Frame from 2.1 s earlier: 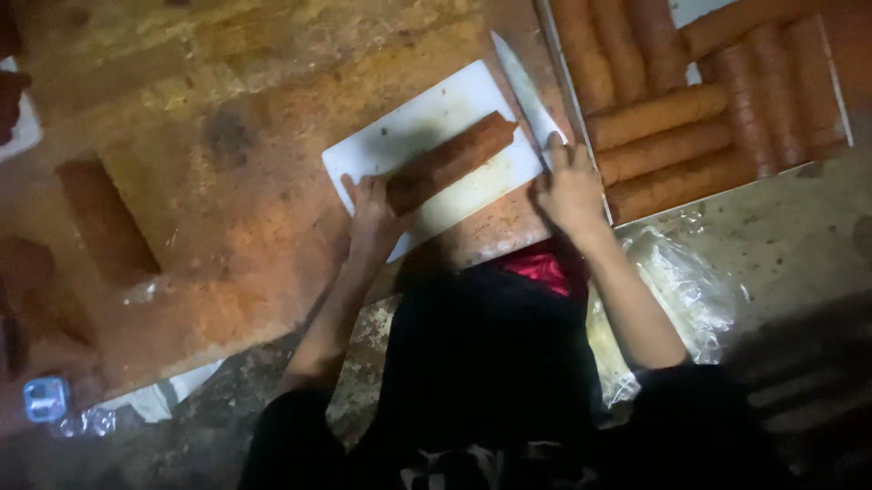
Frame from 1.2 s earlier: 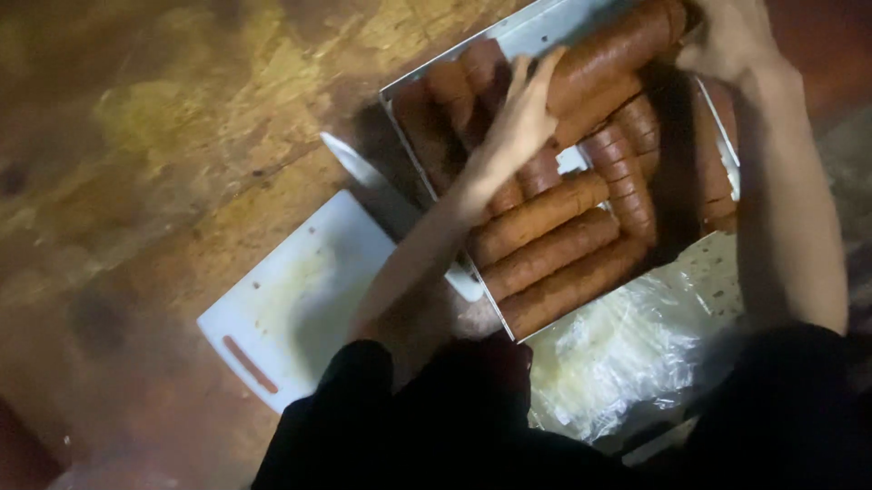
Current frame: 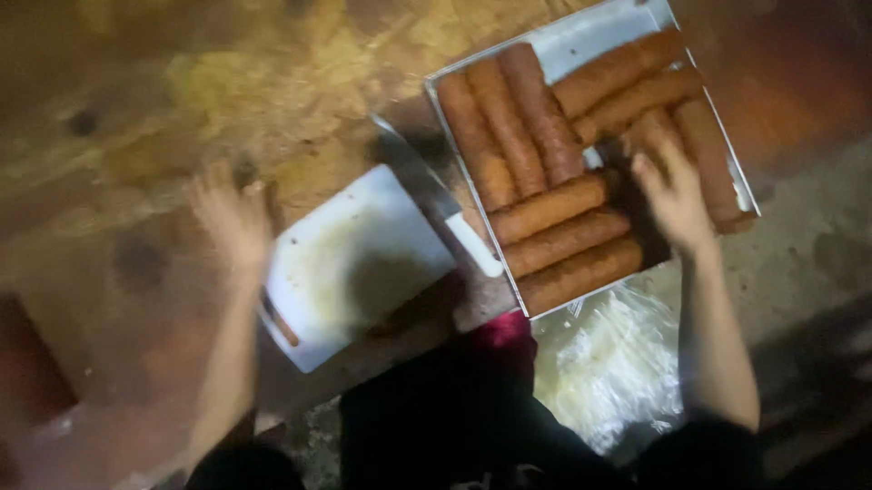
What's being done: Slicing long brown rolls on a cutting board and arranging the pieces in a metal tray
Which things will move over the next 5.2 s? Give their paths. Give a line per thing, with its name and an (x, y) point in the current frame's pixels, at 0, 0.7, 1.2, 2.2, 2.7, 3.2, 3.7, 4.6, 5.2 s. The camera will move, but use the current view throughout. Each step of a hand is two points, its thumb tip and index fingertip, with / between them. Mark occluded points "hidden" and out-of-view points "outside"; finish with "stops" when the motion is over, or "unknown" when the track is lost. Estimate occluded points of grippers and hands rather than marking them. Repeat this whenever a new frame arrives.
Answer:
long brown roll: (27, 367) (15, 353) (277, 290) (350, 286) (352, 266) (354, 262) (340, 277) (343, 269) (340, 277)
white-handled knife: (441, 199) (441, 199) (441, 199) (441, 199) (441, 199) (441, 196) (435, 275) (393, 253) (426, 320)
clear plastic wrapper: (27, 370) (16, 352) (261, 239) (751, 273) hidden hidden hidden hidden hidden
left hand: (270, 178)/(235, 147) (65, 349)/(9, 379) (286, 293)/(246, 256) (370, 293)/(349, 244) (379, 274)/(353, 236) (392, 266)/(374, 222) (391, 261)/(380, 227) (389, 255)/(380, 235) (375, 265)/(370, 236)
right hand: (641, 151)/(635, 128) (390, 339)/(377, 321) (292, 324)/(313, 254) (728, 327)/(728, 350) (612, 356)/(607, 351) (458, 260)/(446, 211) (445, 317)/(451, 280) (417, 308)/(408, 270) (458, 377)/(447, 332)

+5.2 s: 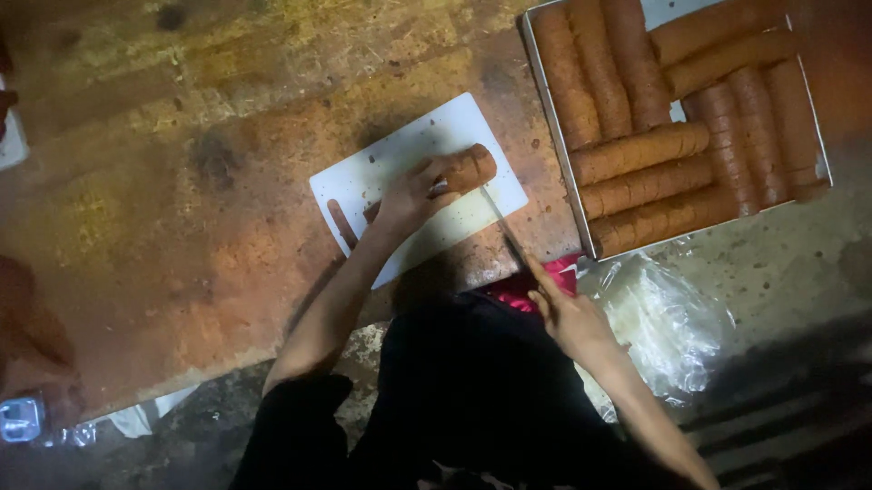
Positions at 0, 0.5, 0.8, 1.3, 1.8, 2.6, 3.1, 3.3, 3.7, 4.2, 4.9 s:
white-handled knife: (512, 238) (473, 197) (456, 160) (488, 243) (474, 223) (489, 259) (460, 223) (423, 164) (472, 261) (483, 263) (415, 176)
left hand: (459, 186)/(456, 156) (461, 193)/(456, 170) (456, 190)/(448, 165) (448, 203)/(443, 169) (451, 204)/(443, 179) (442, 212)/(436, 170) (438, 205)/(436, 181) (436, 203)/(431, 180) (436, 202)/(432, 185) (428, 213)/(419, 190) (424, 215)/(422, 187)
right hand: (534, 299)/(525, 256) (487, 262)/(483, 224) (470, 220)/(468, 183) (501, 290)/(495, 250) (491, 285)/(485, 248) (516, 331)/(505, 286) (480, 288)/(472, 248) (444, 228)/(433, 188) (491, 318)/(484, 270) (507, 333)/(497, 285) (439, 241)/(425, 200)

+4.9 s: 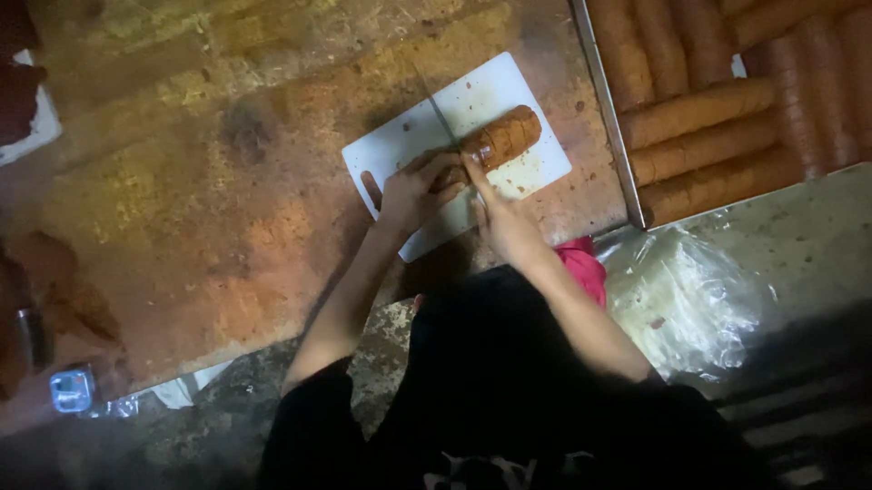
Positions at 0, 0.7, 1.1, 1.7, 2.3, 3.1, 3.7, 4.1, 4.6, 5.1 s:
long brown roll: (473, 152) (475, 160) (475, 159) (474, 160) (472, 160) (476, 159) (479, 159) (476, 157) (496, 154) outside
white-handled knife: (456, 144) (503, 231) (445, 161) (503, 243) (430, 164) (460, 230) (474, 259) (572, 127) (566, 99) (566, 99)
left hand: (464, 186)/(461, 157) (458, 197)/(454, 169) (458, 195)/(447, 174) (442, 209)/(435, 174) (446, 199)/(433, 178) (434, 210)/(421, 199) (434, 208)/(424, 189) (444, 208)/(422, 169) (473, 210)/(457, 156) outside
right hand: (482, 212)/(467, 169) (534, 299)/(517, 250) (472, 227)/(456, 183) (538, 323)/(522, 272) (448, 218)/(437, 185) (485, 286)/(467, 248) (505, 318)/(494, 274) (574, 177)/(588, 159) (523, 168)/(511, 118) unknown

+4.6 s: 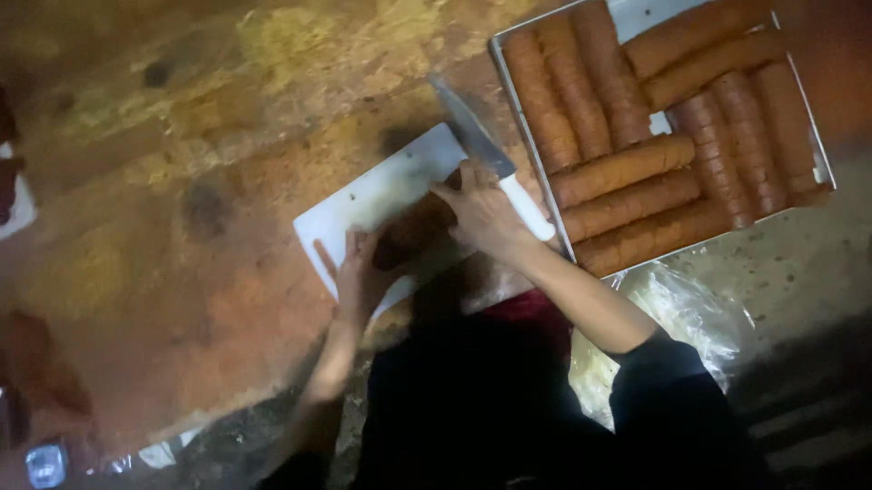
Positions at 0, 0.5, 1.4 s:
long brown roll: (431, 218) outside outside
left hand: (413, 270)/(394, 221) (668, 33)/outside (406, 284)/(406, 280)

